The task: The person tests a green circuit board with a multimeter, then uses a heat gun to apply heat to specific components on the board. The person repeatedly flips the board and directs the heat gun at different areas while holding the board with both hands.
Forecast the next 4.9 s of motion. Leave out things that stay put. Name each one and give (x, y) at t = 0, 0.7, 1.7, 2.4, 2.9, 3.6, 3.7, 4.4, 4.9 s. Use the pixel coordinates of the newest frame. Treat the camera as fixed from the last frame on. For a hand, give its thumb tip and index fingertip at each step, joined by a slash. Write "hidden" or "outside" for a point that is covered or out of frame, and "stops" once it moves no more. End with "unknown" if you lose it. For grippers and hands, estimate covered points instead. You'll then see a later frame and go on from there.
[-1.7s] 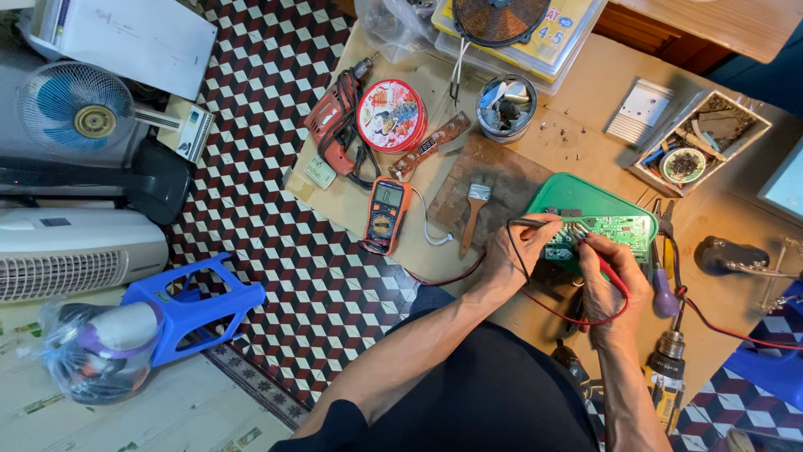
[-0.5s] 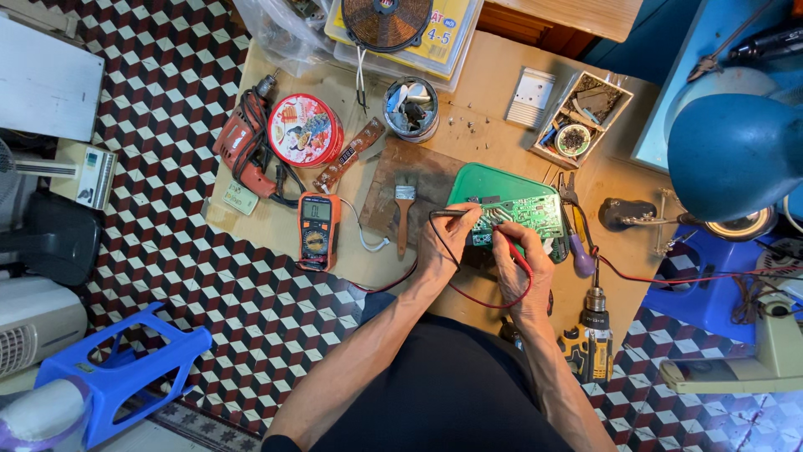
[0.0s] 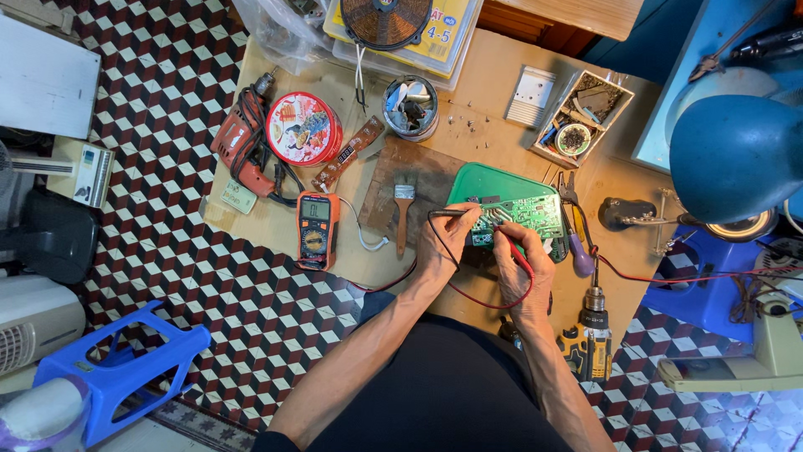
black multimeter probe: (453, 212) (456, 212) (461, 213) (482, 208) (481, 209) (472, 210) (468, 210) stops
left hand: (475, 212)/(476, 210) (476, 213)/(473, 212) (482, 213)/(482, 213) (497, 212)/(493, 212) (496, 211)/(496, 208) (489, 213)/(489, 215) stops

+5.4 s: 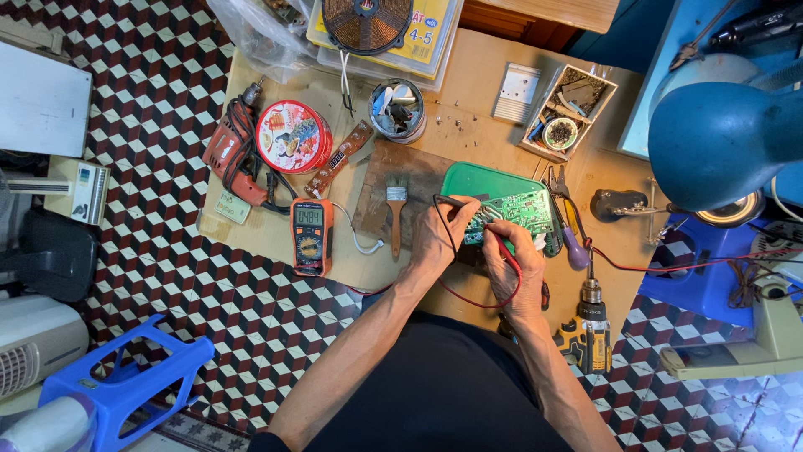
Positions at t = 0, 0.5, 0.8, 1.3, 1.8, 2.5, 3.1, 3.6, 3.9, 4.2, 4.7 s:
black multimeter probe: (453, 201) (452, 202) (453, 200) (454, 201) (453, 201) (454, 201) (460, 203) (463, 203) (472, 199) (477, 200) (478, 203)
left hand: (475, 205)/(473, 206) (473, 204)/(473, 205) (475, 204)/(474, 204) (475, 204)/(474, 204) (476, 206)/(474, 206) (476, 205)/(474, 206) (482, 205)/(481, 205) (486, 205)/(484, 203) (488, 201)/(487, 199) (493, 203)/(488, 201) (494, 205)/(488, 201)

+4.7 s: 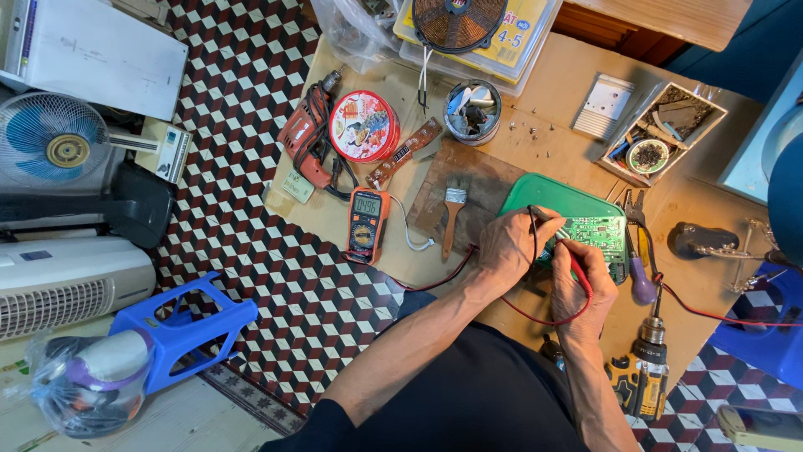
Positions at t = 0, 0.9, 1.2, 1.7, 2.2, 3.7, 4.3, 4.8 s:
red multimeter probe: (576, 266) (579, 269) (583, 268) (588, 270) (587, 270) (593, 268) (591, 270) (586, 267)
black multimeter probe: (543, 218) (515, 211) (517, 214) (517, 216) (521, 219) (538, 224) (530, 223) (522, 220)
left hand: (561, 223)/(554, 218) (538, 217)/(534, 218) (539, 220)/(536, 219) (541, 223)/(537, 221) (543, 226)/(539, 224) (552, 228)/(549, 225) (544, 231)/(544, 226) (538, 228)/(536, 223)

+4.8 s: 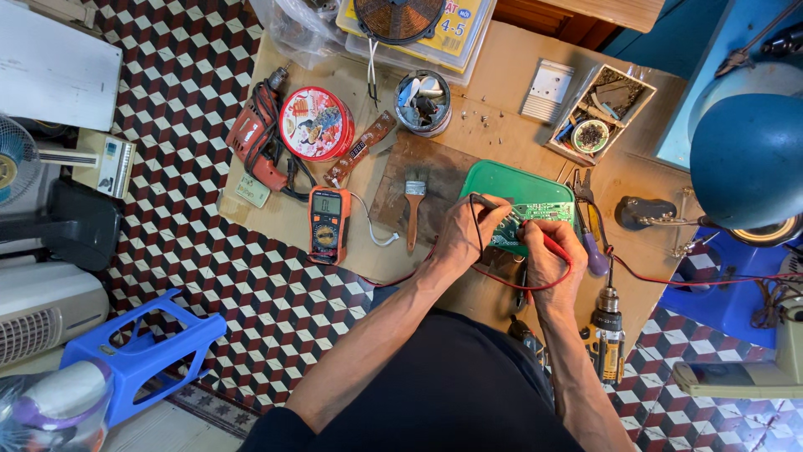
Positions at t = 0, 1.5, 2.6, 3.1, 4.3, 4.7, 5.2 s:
green circuit board: (531, 223) (531, 223) (531, 223) (531, 223) (538, 228) (548, 228) (601, 231)
red multimeter probe: (552, 244) (547, 244) (549, 245) (547, 245) (405, 169) stops
black multimeter probe: (488, 203) (464, 198) (472, 203) (478, 207) (393, 180) stops
left hand: (504, 210)/(502, 205) (489, 204)/(489, 202) (494, 207)/(495, 207) (495, 214)/(494, 210) (497, 253)/(486, 199) (508, 244)/(511, 193) (545, 230)/(565, 200)
right hand: (531, 226)/(530, 227) (527, 229)/(524, 228) (530, 230)/(526, 230) (520, 226)/(519, 228) (553, 301)/(563, 275) (576, 295)/(581, 283) (628, 244)/(613, 235)

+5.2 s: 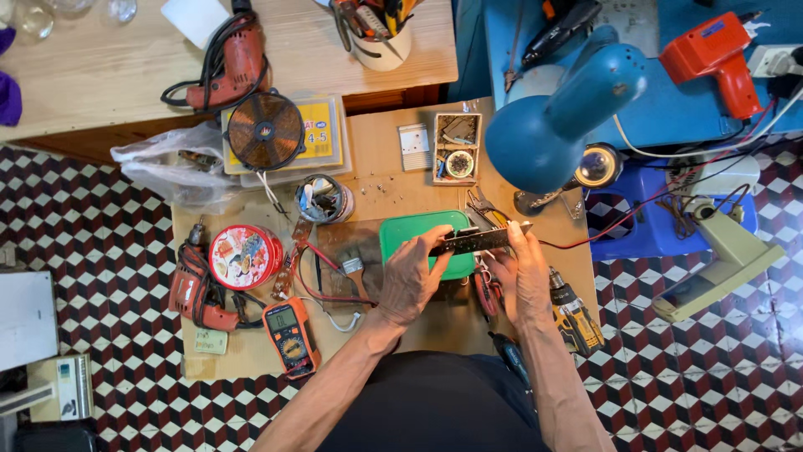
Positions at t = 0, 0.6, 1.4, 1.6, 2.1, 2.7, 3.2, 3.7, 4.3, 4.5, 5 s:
green circuit board: (478, 240) (517, 227) (518, 227) (516, 228) (515, 229) (507, 237) (501, 244) (496, 240) (471, 236) (459, 234) (426, 234)
left hand: (449, 256)/(443, 228) (491, 255)/(482, 218) (489, 254)/(490, 225) (485, 247)/(488, 218) (484, 248)/(487, 215) (485, 251)/(484, 222) (490, 253)/(490, 225) (487, 251)/(486, 228) (446, 250)/(451, 244) (434, 252)/(438, 244) (408, 253)/(411, 246)
right hand: (518, 232)/(509, 229) (542, 228)/(555, 195) (540, 230)/(554, 187) (532, 222)/(549, 187) (533, 222)/(542, 188) (532, 223)/(529, 202) (525, 221)/(514, 213) (515, 214)/(507, 208) (477, 215)/(488, 192) (473, 216)/(481, 192) (606, 341)/(595, 339)

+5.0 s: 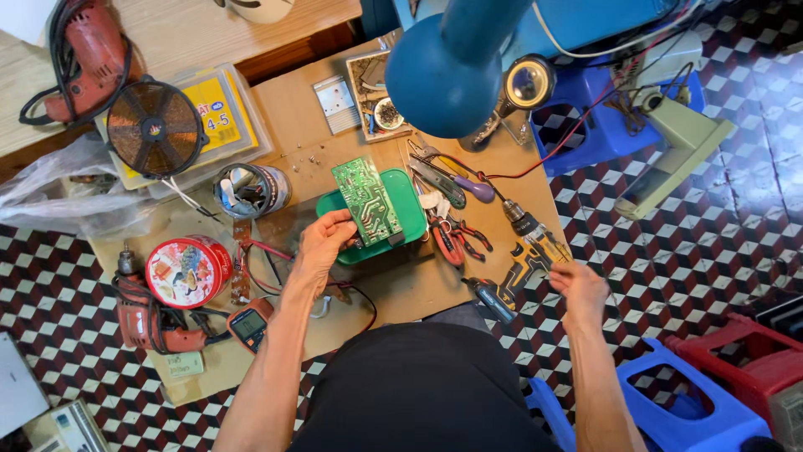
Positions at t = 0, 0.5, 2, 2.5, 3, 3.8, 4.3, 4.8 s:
green circuit board: (366, 201) (380, 196) (381, 181) stops
red soldering heat gun: outside outside outside outside outside outside (788, 267) (572, 250)
white power cord: (609, 50) (609, 50) (609, 50) (609, 50) (646, 18) (639, 8) (652, 19) (652, 19)
left hand: (354, 224)/(358, 215) (364, 217)/(367, 207) (487, 223)/(493, 202) (658, 94)/(650, 47) (673, 4)/(664, 3) (665, 11)/outside (543, 198)/(552, 164) (379, 258)/(380, 240)
right hand: (569, 260)/(560, 260) (492, 241)/(485, 237) outside (661, 1)/outside outside (717, 158)/(769, 139) (678, 244)/(693, 235) (523, 251)/(526, 238)

